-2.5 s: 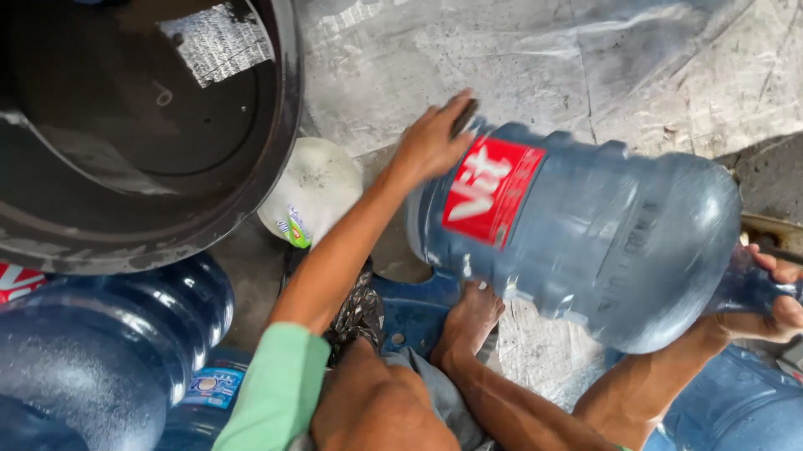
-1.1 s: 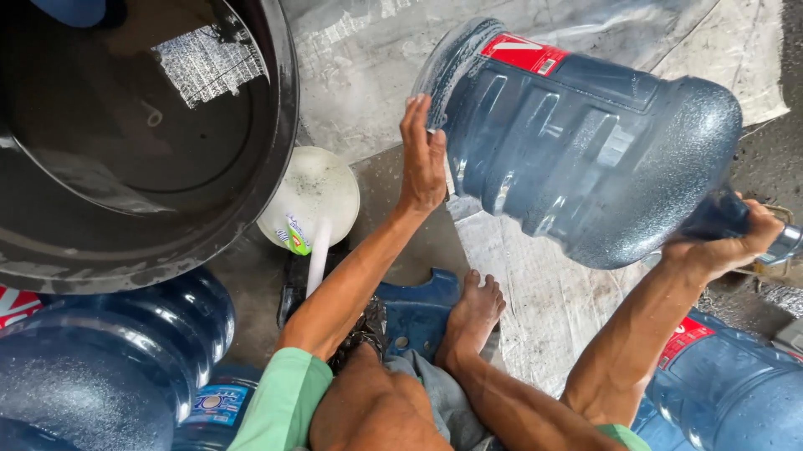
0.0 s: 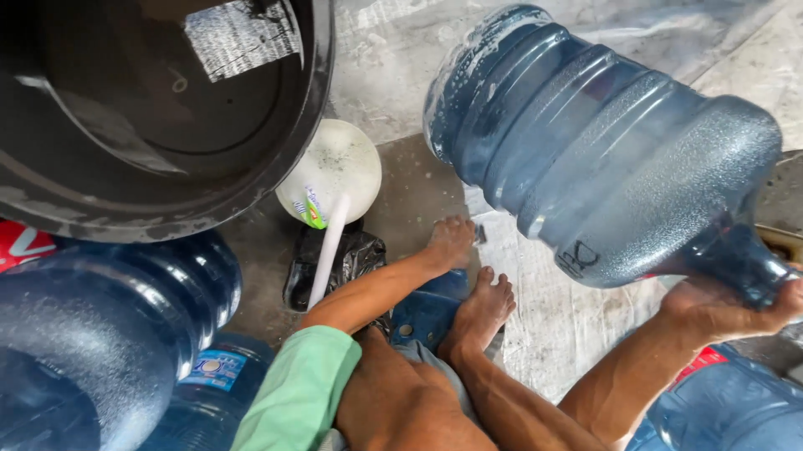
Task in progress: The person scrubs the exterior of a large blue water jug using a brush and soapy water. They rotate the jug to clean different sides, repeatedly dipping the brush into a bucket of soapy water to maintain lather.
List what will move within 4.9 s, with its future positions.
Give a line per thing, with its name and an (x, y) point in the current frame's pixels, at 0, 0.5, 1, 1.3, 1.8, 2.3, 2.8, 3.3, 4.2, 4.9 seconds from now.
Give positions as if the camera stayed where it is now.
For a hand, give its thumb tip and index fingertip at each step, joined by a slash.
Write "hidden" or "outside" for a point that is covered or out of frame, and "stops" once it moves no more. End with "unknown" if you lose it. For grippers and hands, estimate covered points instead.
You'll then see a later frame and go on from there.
large blue water jug with red Vit label: (615, 160) (604, 174) (593, 180) (581, 188) (586, 184) (585, 189) (585, 191) (574, 200) (566, 205) (624, 214)
small dark scrub brush: (474, 233) (338, 160) (346, 165) (356, 184) (346, 164) (356, 168) (593, 162) (501, 98) (580, 157) (501, 163)
left hand: (462, 253)/(465, 229) (346, 179)/(335, 152) (352, 187)/(342, 146) (358, 204)/(355, 157) (366, 180)/(328, 149) (381, 176)/(342, 146) (613, 188)/(606, 123) (542, 117)/(535, 79) (601, 164)/(596, 101) (515, 172)/(508, 141)
right hand: (796, 286)/(776, 263) (772, 307)/(765, 275) (766, 308)/(768, 290) (764, 309)/(769, 282) (762, 309)/(764, 288) (754, 311)/(760, 290) (751, 311)/(759, 290) (741, 316)/(755, 289) (745, 315)/(751, 288) (788, 329)/outside

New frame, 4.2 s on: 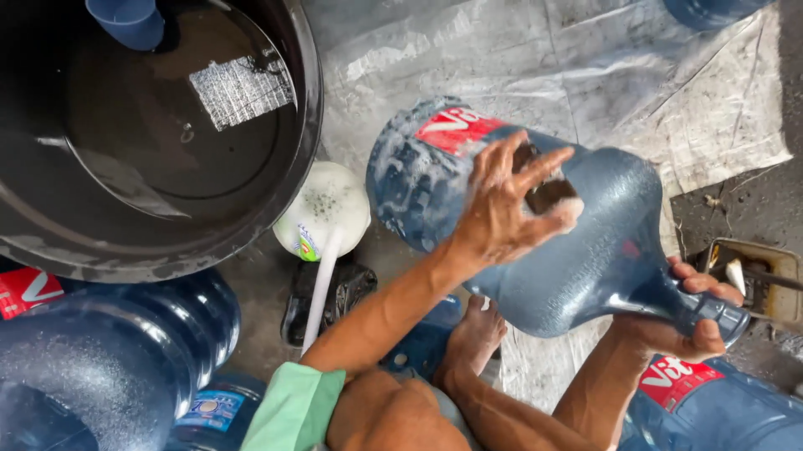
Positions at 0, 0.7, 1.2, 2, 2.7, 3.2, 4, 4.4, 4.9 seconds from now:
large blue water jug with red Vit label: (542, 225) (596, 231) (595, 226) (604, 227) (591, 226) (592, 222) (611, 212) (607, 213) (586, 217)
small dark scrub brush: (542, 182) (478, 191) (533, 202) (469, 130) (490, 135) (598, 108) (472, 154) (481, 173) (511, 138)
left hand: (559, 187)/(552, 132) (491, 198)/(482, 170) (533, 194)/(540, 154) (495, 145)/(501, 125) (504, 137)/(520, 122) (600, 118)/(610, 83) (484, 146)/(474, 113) (481, 172)/(478, 131) (510, 163)/(528, 108)
right hand: (713, 319)/(716, 293) (755, 330)/(786, 302) (768, 329)/(791, 295) (767, 334)/(785, 295) (767, 317)/(778, 277) (755, 317)/(776, 281) (796, 300)/(799, 273) (800, 301)/outside (782, 282)/(779, 270)

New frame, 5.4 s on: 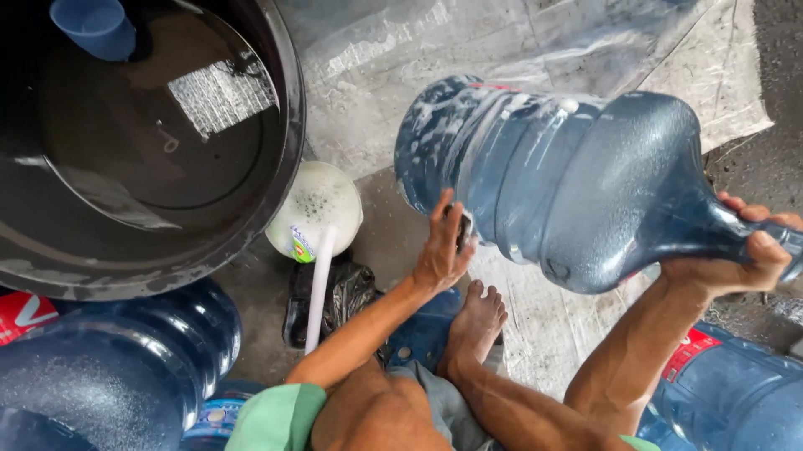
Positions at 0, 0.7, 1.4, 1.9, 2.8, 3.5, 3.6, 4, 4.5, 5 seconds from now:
large blue water jug with red Vit label: (577, 184) (559, 191) (552, 189) (550, 183) (576, 180) (571, 203) (575, 210) (574, 211) (549, 232) (554, 204)
small dark scrub brush: (462, 228) (475, 165) (521, 87) (544, 75) (475, 179) (464, 98) (477, 103) (446, 163) (459, 124) (432, 195)
left hand: (473, 224)/(455, 192) (487, 175)/(479, 124) (525, 114)/(527, 57) (542, 96)/(544, 59) (485, 186)/(476, 147) (471, 110)/(469, 70) (472, 121)/(479, 78) (457, 183)/(454, 143) (453, 138)/(470, 105) (441, 204)/(433, 162)
right hand: (761, 234)/(776, 221) (735, 243)/(750, 227) (723, 240)/(744, 224) (721, 234)/(746, 217) (755, 246)/(760, 234) (740, 273)/(751, 252) (752, 264)/(759, 245) (768, 256)/(763, 254) (749, 251)/(758, 228) (755, 227)/(752, 222)

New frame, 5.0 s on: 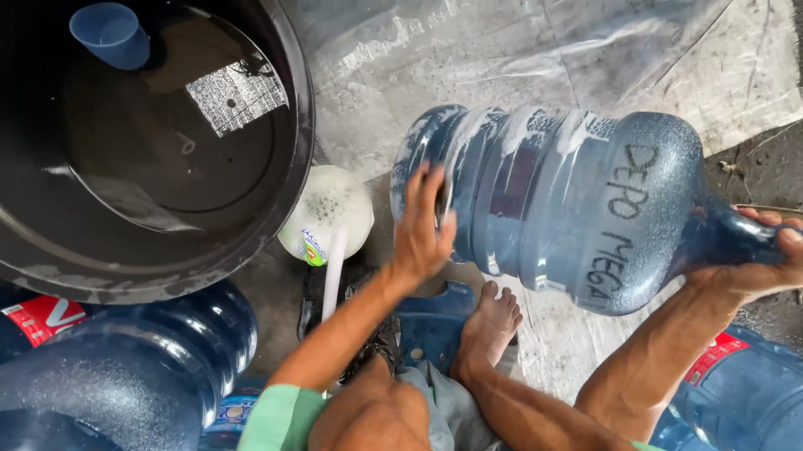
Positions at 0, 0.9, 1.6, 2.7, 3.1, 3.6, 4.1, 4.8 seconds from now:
large blue water jug with red Vit label: (571, 204) (579, 196) (588, 178) (571, 200) (562, 211) (584, 164) (590, 177) (576, 193)
small dark scrub brush: (443, 198) (477, 162) (473, 222) (519, 158) (527, 102) (505, 213) (533, 175) (436, 192)
left hand: (453, 207)/(444, 164) (483, 180)/(474, 130) (485, 239)/(467, 213) (521, 180)/(527, 126) (527, 115)/(524, 106) (510, 227)/(499, 197) (535, 196)/(539, 146) (434, 213)/(434, 158)
right hand: (792, 232)/(789, 225) (790, 241)/(776, 241) (798, 233)/(785, 242) (786, 239)/(787, 235) (774, 238)/(788, 224) (790, 249)/(789, 229) outside/(802, 231) (783, 262)/(789, 235)

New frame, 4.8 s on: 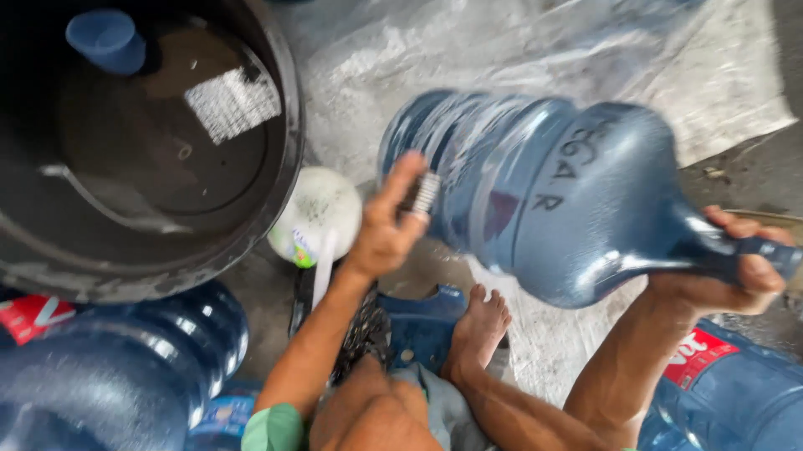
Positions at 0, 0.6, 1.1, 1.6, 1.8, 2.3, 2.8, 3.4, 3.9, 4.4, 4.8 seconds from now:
large blue water jug with red Vit label: (558, 197) (546, 190) (536, 195) (535, 205) (559, 175) (562, 167) (561, 163) (570, 153) (555, 205) (554, 187) (548, 181)
small dark scrub brush: (420, 194) (328, 204) (536, 87) (563, 102) (519, 233) (503, 238) (479, 192) (464, 201) (447, 112) (433, 200) (479, 118)
left hand: (418, 215)/(418, 161) (336, 215)/(329, 189) (537, 116)/(551, 68) (572, 108)/(575, 112) (532, 245)/(541, 200) (521, 249)/(522, 227) (489, 192)/(483, 156) (471, 209)/(467, 176) (456, 134)/(454, 81) (449, 211)/(438, 176) (487, 136)/(483, 83)
right hand: (755, 260)/(761, 234) (743, 239)/(758, 225) (730, 235)/(745, 218) (733, 248)/(748, 229) (758, 246)/(748, 242) (756, 236)/(736, 234) (757, 229)/(736, 230) (744, 241)/(730, 228) (763, 231)/(746, 237) (739, 221)/(750, 214) (738, 209)/(748, 203)

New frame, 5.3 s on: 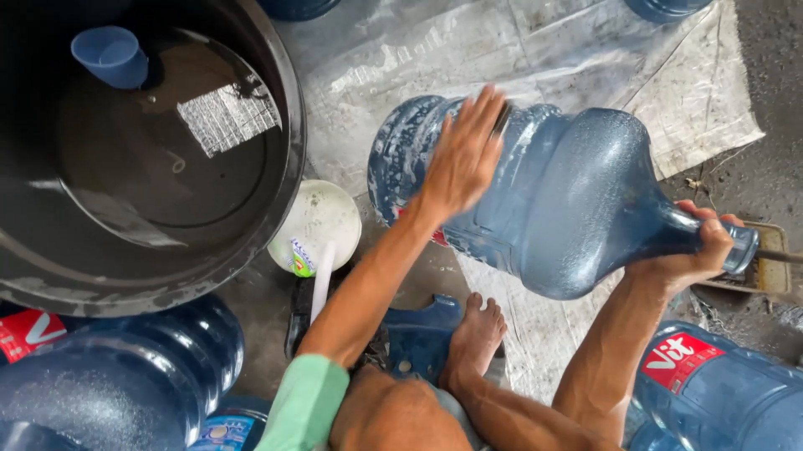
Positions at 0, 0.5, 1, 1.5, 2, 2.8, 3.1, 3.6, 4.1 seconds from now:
large blue water jug with red Vit label: (537, 194) (534, 191) (539, 184) (539, 193) (547, 201) (541, 168) (541, 168) (554, 140) (541, 120)
small dark scrub brush: (497, 123) (540, 123) (470, 161) (459, 129) (419, 173) (542, 186) (492, 172) (499, 190) (487, 199)
left hand: (500, 140)/(498, 92) (541, 148)/(547, 90) (475, 164)/(458, 123) (468, 142)/(468, 106) (435, 180)/(428, 149) (536, 195)/(551, 156) (494, 186)/(486, 144) (526, 195)/(520, 140) (493, 189)/(472, 139)
right hand: (714, 225)/(728, 216) (705, 224)/(723, 215) (708, 235)/(712, 232) (705, 243)/(718, 236) (708, 249)/(711, 243) (688, 244)/(684, 242) (705, 228)/(710, 229) (692, 148)/(723, 152) (676, 86)/(709, 81)

